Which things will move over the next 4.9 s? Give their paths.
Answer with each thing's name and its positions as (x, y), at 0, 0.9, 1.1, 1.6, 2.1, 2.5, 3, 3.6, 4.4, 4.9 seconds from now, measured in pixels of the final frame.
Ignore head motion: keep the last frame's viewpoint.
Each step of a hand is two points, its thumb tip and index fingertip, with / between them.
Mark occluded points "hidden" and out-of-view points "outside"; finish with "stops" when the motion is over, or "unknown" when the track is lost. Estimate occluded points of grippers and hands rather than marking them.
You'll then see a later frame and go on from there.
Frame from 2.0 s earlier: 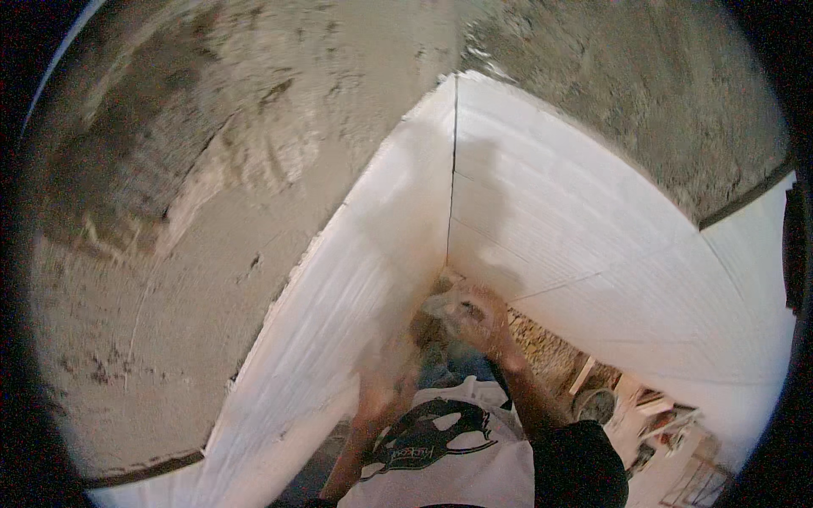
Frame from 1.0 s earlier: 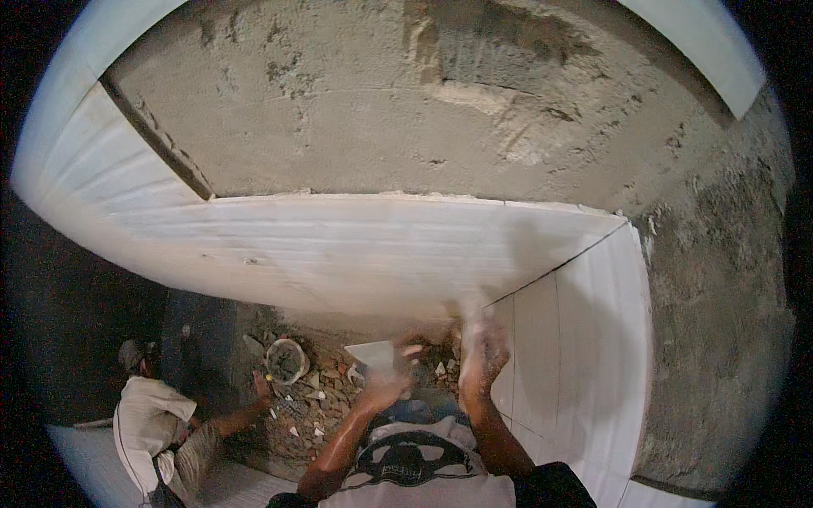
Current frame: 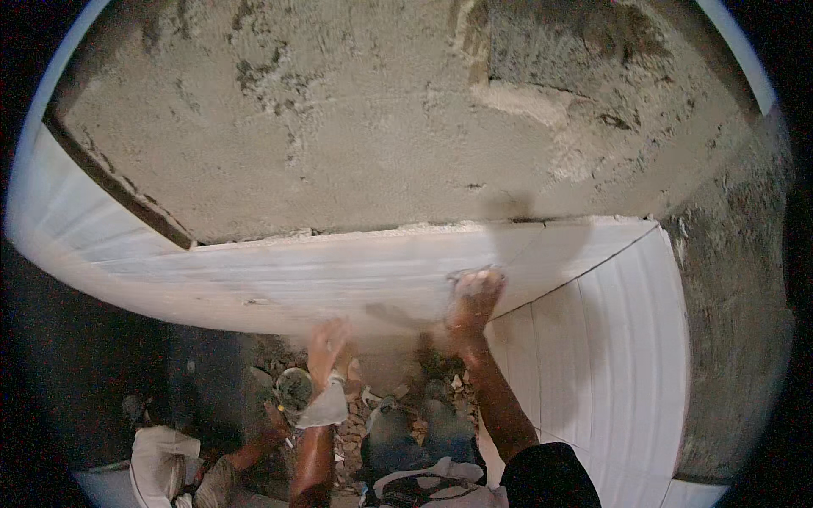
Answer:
putty knife with wooden handle: (335, 394) (314, 328) (320, 322) (346, 339) (408, 323) (425, 316) (423, 314) (423, 320) (427, 306) (433, 322)
folded piece of sandpaper: (465, 284) (474, 246) (512, 239) (493, 258) (486, 229) (510, 252) (429, 246) (544, 229) (541, 218) (442, 329)
left hand: (349, 350)/(345, 328) (315, 341)/(317, 299) (317, 335)/(323, 296) (344, 336)/(340, 324) (412, 324)/(411, 317) (430, 317)/(423, 312) (427, 318)/(421, 311) (427, 322)/(419, 315) (427, 310)/(427, 303) (433, 312)/(444, 310)
right hand: (479, 277)/(504, 262) (485, 255)/(478, 253) (513, 246)/(512, 242) (500, 257)/(491, 256) (497, 238)/(491, 233) (500, 253)/(502, 242) (452, 259)/(446, 251) (535, 242)/(545, 227) (536, 231)/(541, 218) (437, 328)/(435, 315)

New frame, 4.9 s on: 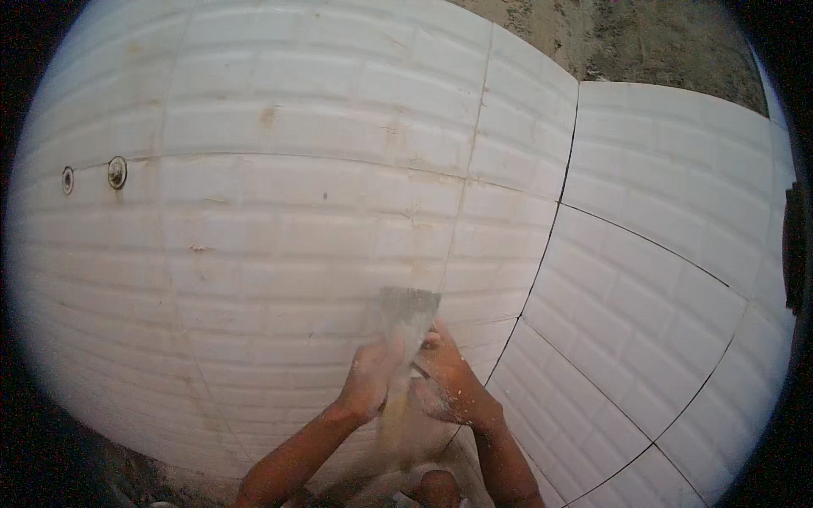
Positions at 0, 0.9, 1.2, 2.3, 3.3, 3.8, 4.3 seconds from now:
putty knife with wooden handle: (401, 362) (520, 210) (521, 180) (539, 172) (530, 194) (528, 190) (522, 195)
folded piece of sandpaper: (422, 366) (428, 208) (417, 228) (431, 234) (432, 232) (435, 234) (443, 232)
left hand: (398, 338)/(414, 345) (432, 212)/(430, 208) (420, 242)/(421, 229) (426, 250)/(427, 235) (429, 251)/(427, 236) (430, 252)/(430, 238) (437, 251)/(433, 240)
right hand: (411, 372)/(405, 335) (541, 124)/(521, 139) (516, 107)/(501, 125) (522, 104)/(514, 122) (521, 119)/(508, 136) (520, 117)/(514, 133) (517, 122)/(513, 129)

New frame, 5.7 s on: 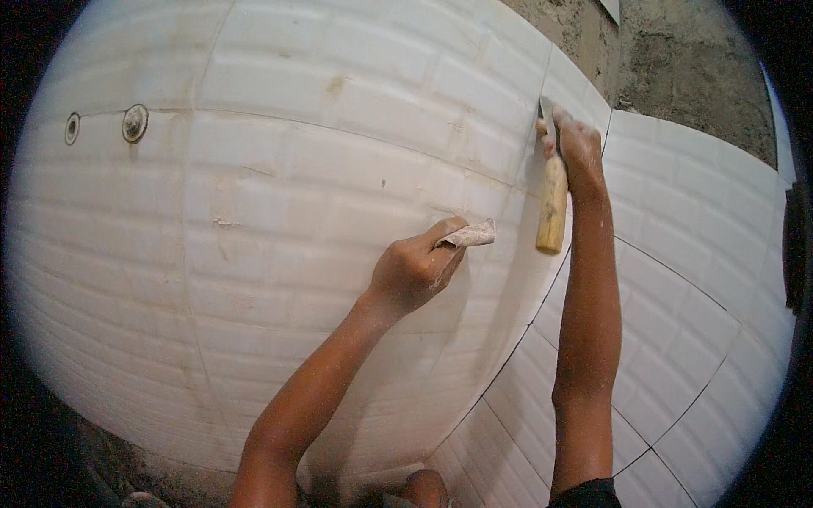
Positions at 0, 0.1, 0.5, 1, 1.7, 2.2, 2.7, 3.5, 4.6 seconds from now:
putty knife with wooden handle: (554, 175) (558, 155) (569, 140) (569, 137) (569, 139) (508, 224) (495, 216) (522, 191) (471, 250)
folded piece of sandpaper: (467, 235) (465, 234) (471, 232) (469, 234) (472, 230) (451, 224) (420, 245) (432, 253) (391, 229)
left hand: (459, 248)/(454, 244) (458, 250)/(455, 242) (462, 247)/(453, 246) (459, 248)/(449, 247) (467, 246)/(459, 245) (452, 238)/(455, 226) (417, 262)/(418, 250) (422, 269)/(415, 263) (394, 241)/(396, 217)
right hand: (554, 112)/(544, 122) (557, 94)/(546, 103) (560, 81)/(556, 86) (563, 78)/(553, 87) (568, 85)/(561, 95) (514, 142)/(526, 149) (483, 158)/(514, 136) (507, 117)/(523, 115) (462, 179)/(489, 164)

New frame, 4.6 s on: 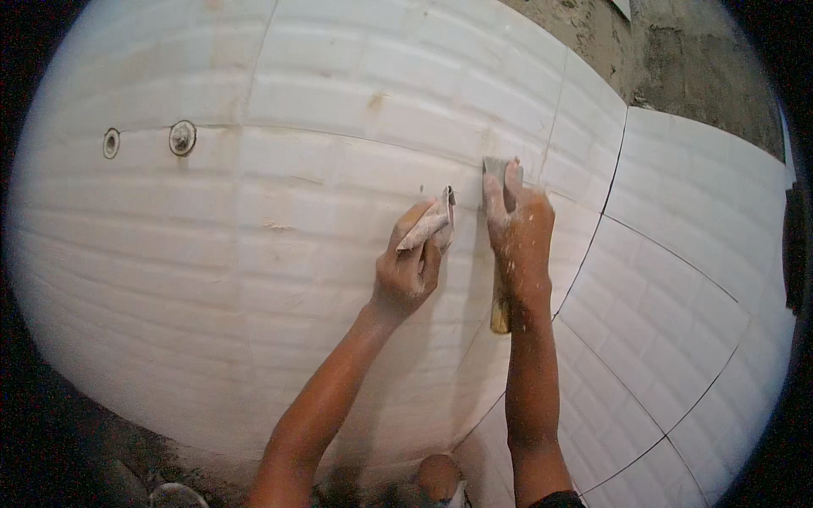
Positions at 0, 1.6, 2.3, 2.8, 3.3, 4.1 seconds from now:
putty knife with wooden handle: (502, 241) (515, 253) (510, 250) (518, 228) (521, 238) (511, 213)
folded piece of sandpaper: (429, 224) (413, 246) (411, 245) (408, 247) (404, 248) (413, 235)
left hand: (433, 234)/(434, 213) (416, 255)/(420, 238) (420, 251)/(418, 235) (412, 253)/(416, 237) (405, 253)/(408, 237) (403, 245)/(412, 225)
right hand: (491, 176)/(515, 161) (508, 202)/(530, 184) (505, 201)/(531, 180) (513, 178)/(536, 162) (516, 173)/(537, 160) (508, 157)/(528, 143)

